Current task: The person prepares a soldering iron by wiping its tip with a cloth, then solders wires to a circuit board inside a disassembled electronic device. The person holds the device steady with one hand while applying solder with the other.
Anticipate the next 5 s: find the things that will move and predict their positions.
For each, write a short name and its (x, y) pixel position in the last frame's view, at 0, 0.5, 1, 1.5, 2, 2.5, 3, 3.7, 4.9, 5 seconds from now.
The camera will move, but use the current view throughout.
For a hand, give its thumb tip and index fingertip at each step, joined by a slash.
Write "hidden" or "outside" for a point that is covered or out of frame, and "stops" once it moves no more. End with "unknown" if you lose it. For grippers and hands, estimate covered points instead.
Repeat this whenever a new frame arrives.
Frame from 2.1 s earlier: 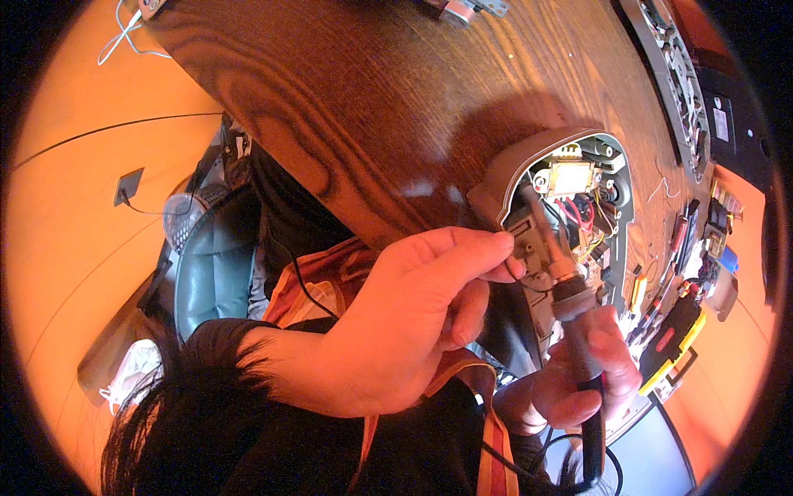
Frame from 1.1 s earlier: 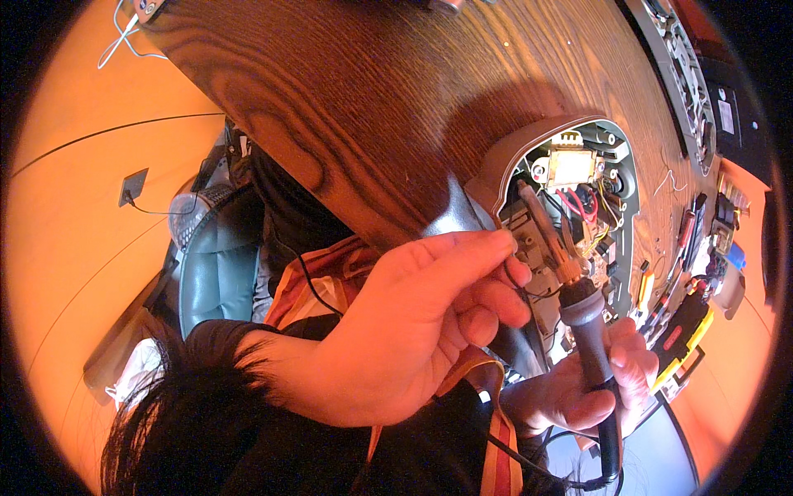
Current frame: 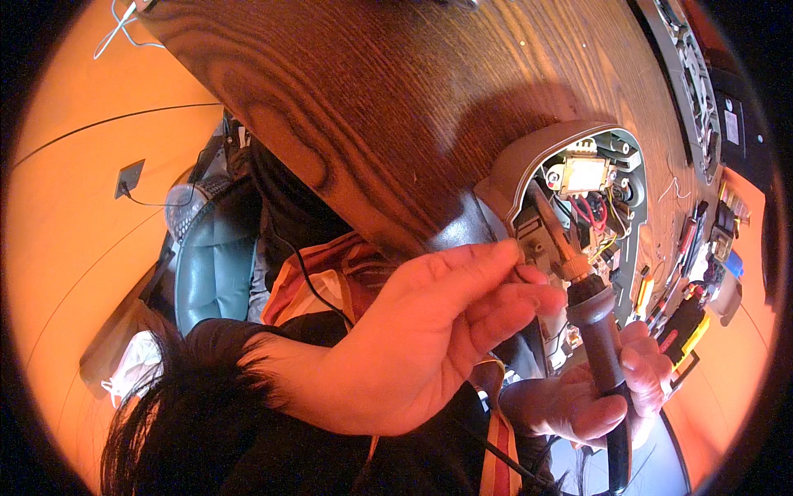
soldering iron: (591, 308) (590, 313) (570, 356) (594, 379) (606, 394) (613, 358) (585, 332) (565, 327) (560, 313) (563, 315)
thin black wire: (524, 279) (538, 292) (481, 240) (462, 189) (479, 225) (493, 259) (505, 289) hidden hidden hidden
left hand: (488, 232)/(527, 257) (467, 227)/(504, 249) (384, 229)/(429, 221) (456, 214)/(469, 193) (356, 168)/(375, 175) (465, 199)/(498, 199) (477, 227)/(514, 227) (487, 239)/(523, 217) (493, 237)/(511, 231) (497, 243)/(520, 226)
right hand: (607, 420)/(643, 335) (595, 434)/(622, 350) (517, 398)/(566, 388) (519, 412)/(577, 412) (529, 424)/(590, 429) (530, 404)/(599, 405) (517, 404)/(603, 385) (544, 437)/(590, 377) (540, 407)/(601, 370) (538, 400)/(603, 365)

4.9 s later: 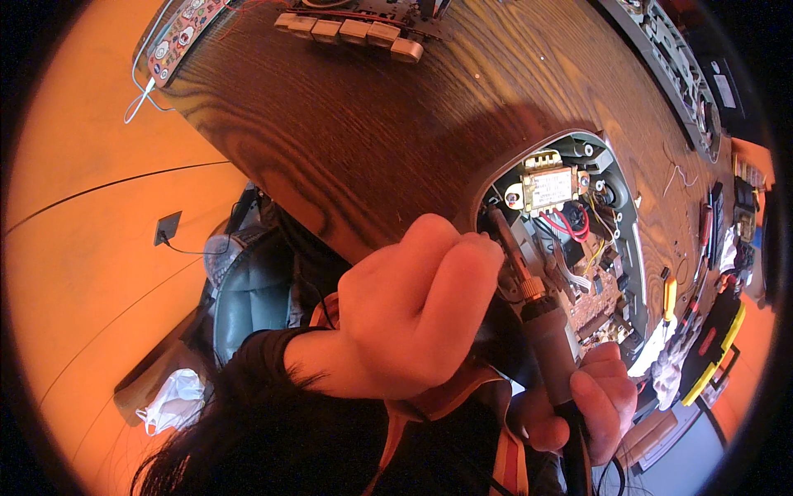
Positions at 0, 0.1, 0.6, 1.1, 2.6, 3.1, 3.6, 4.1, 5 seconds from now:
soldering iron: (544, 325) (547, 327) (552, 336) (551, 337) (553, 342) (549, 336) stops
left hand: (470, 261)/(478, 252) (472, 264)/(485, 245) (485, 268)/(488, 270) (488, 269)/(485, 271) (489, 265)/(482, 271) (489, 260)/(483, 270) (489, 260)/(478, 273) (494, 260)/(474, 290) (496, 262)/(474, 293)
right hand: (532, 422)/(592, 379) (529, 414)/(593, 374) (550, 435)/(589, 381) (547, 442)/(588, 381) (554, 440)/(594, 384) (554, 435)/(593, 378) (561, 426)/(595, 379) (559, 421)/(595, 378) (553, 423)/(590, 379)

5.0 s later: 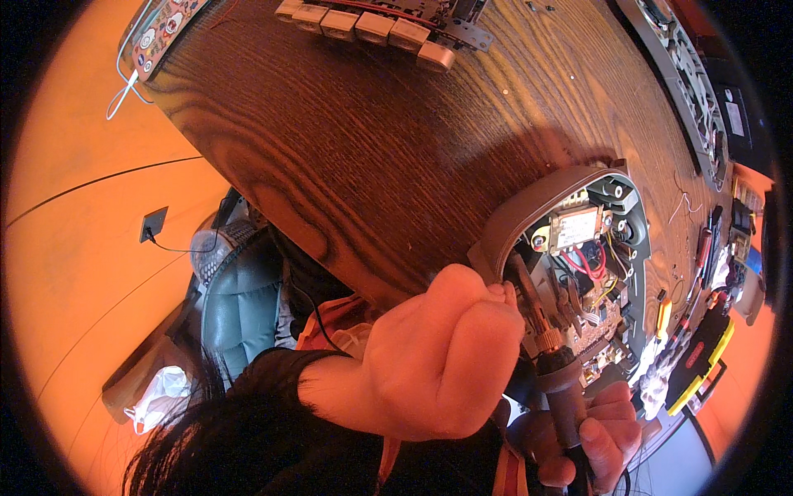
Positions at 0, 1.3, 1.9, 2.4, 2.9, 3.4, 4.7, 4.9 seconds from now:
soldering iron: (558, 376) (560, 369) (565, 380) (568, 381) (567, 385) (560, 369) (578, 375) (580, 371)
thin black wire: hidden (524, 332) (527, 349) (528, 349) hidden hidden (542, 361) hidden
left hand: (511, 298)/(491, 335) (476, 354)/(503, 301) (479, 349)/(495, 302) (491, 329)/(503, 318) (491, 343)/(511, 328) (493, 326)/(508, 335) (470, 377)/(507, 332) (470, 379)/(510, 331)
right hand: (557, 456)/(597, 421) (564, 443)/(600, 417) (564, 473)/(607, 423) (573, 467)/(592, 427) (568, 472)/(598, 427) (562, 454)/(608, 419) (574, 475)/(620, 411) (576, 475)/(619, 406)

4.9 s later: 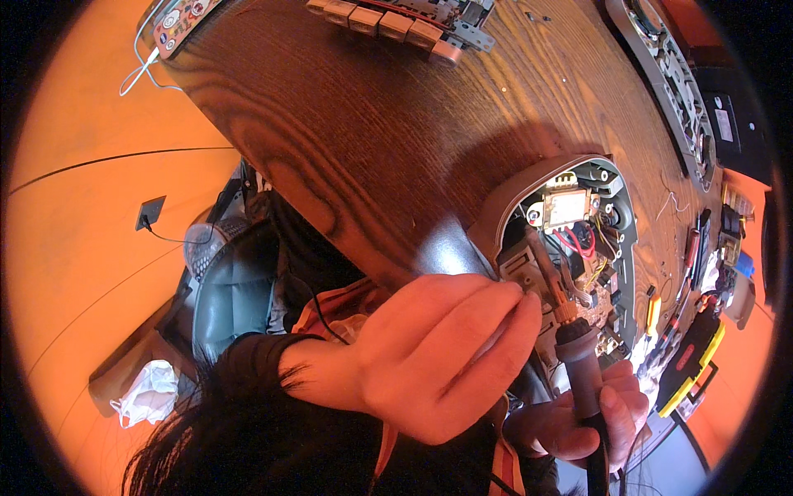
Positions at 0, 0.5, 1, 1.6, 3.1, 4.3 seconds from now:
soldering iron: (576, 346) (574, 345) (570, 339) (568, 338) (571, 328) (582, 329)
left hand: (470, 355)/(509, 302) (470, 347)/(512, 291) (477, 344)/(517, 287) (485, 341)/(513, 295) (477, 331)/(506, 283) (476, 330)/(503, 280)
right hand: (580, 450)/(617, 380) (576, 447)/(618, 379) (581, 441)/(614, 372) (585, 439)/(617, 372) (596, 434)/(628, 358) (604, 443)/(639, 360)

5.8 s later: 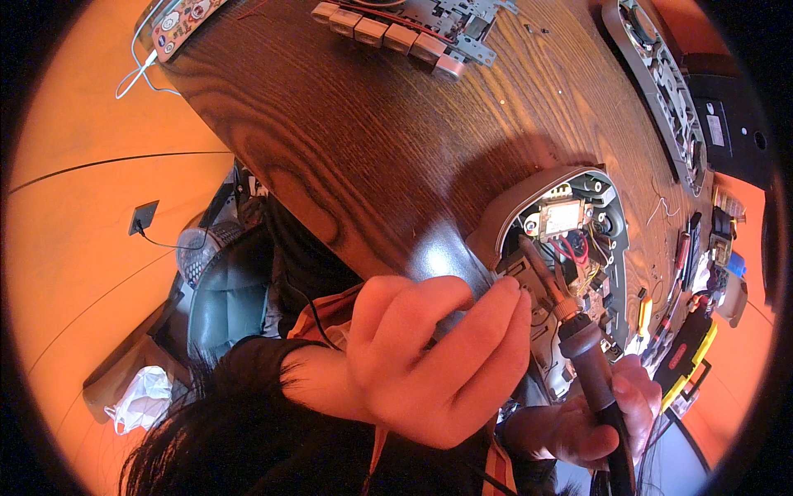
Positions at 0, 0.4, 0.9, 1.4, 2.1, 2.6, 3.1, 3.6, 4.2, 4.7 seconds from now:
soldering iron: (580, 340) (576, 336) (571, 332) (567, 334) (566, 332) (602, 344) (574, 326) (580, 318) (594, 338) (573, 323)
thin black wire: (540, 327) (538, 327) (507, 285) stops
left hand: (493, 340)/(503, 310) (487, 335)/(501, 307) (491, 353)/(506, 323) stops
right hand: (596, 448)/(631, 369) (602, 438)/(628, 361) (601, 433)/(626, 358) (597, 414)/(617, 365) (579, 407)/(603, 372) (623, 420)/(636, 376) (601, 404)/(613, 363) (623, 383)/(623, 350) (624, 397)/(626, 372) (605, 388)/(621, 357)

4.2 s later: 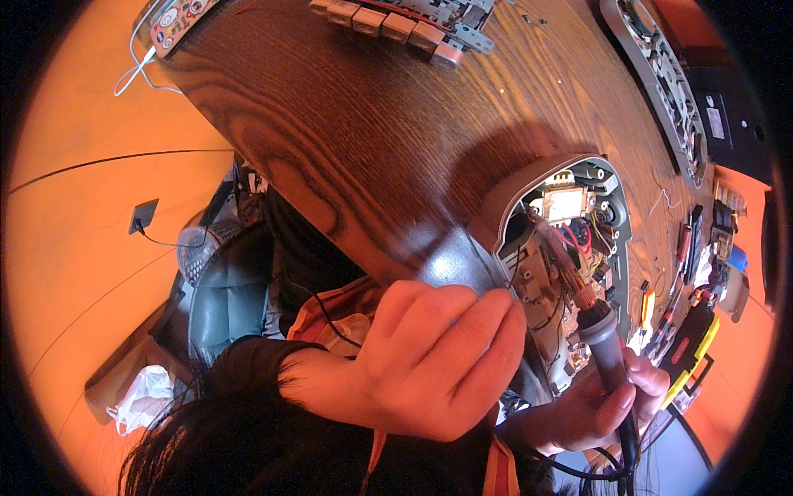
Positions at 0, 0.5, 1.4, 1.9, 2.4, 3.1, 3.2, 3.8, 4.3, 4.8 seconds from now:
soldering iron: (598, 329) (577, 314) (578, 335) (592, 347) (588, 347) (584, 348) (583, 347) (582, 340) stops
thin black wire: (514, 273) (513, 273) (513, 273) (523, 256) (518, 264) stops
left hand: (508, 354)/(510, 305) (481, 352)/(503, 310) (487, 353)/(508, 305) (475, 335)/(498, 281) (484, 332)/(498, 290) (507, 318)/(512, 288) (512, 317)/(511, 292) (523, 302)/(519, 295) (524, 322)/(510, 310) (505, 316)/(509, 299)
right hand: (630, 388)/(631, 363) (611, 380)/(626, 349) (611, 400)/(618, 372) (620, 411)/(629, 380) (621, 411)/(626, 379) (617, 412)/(621, 383) (617, 414)/(620, 383) (615, 406)/(620, 375) (622, 404)/(624, 373) (623, 397)/(622, 370)

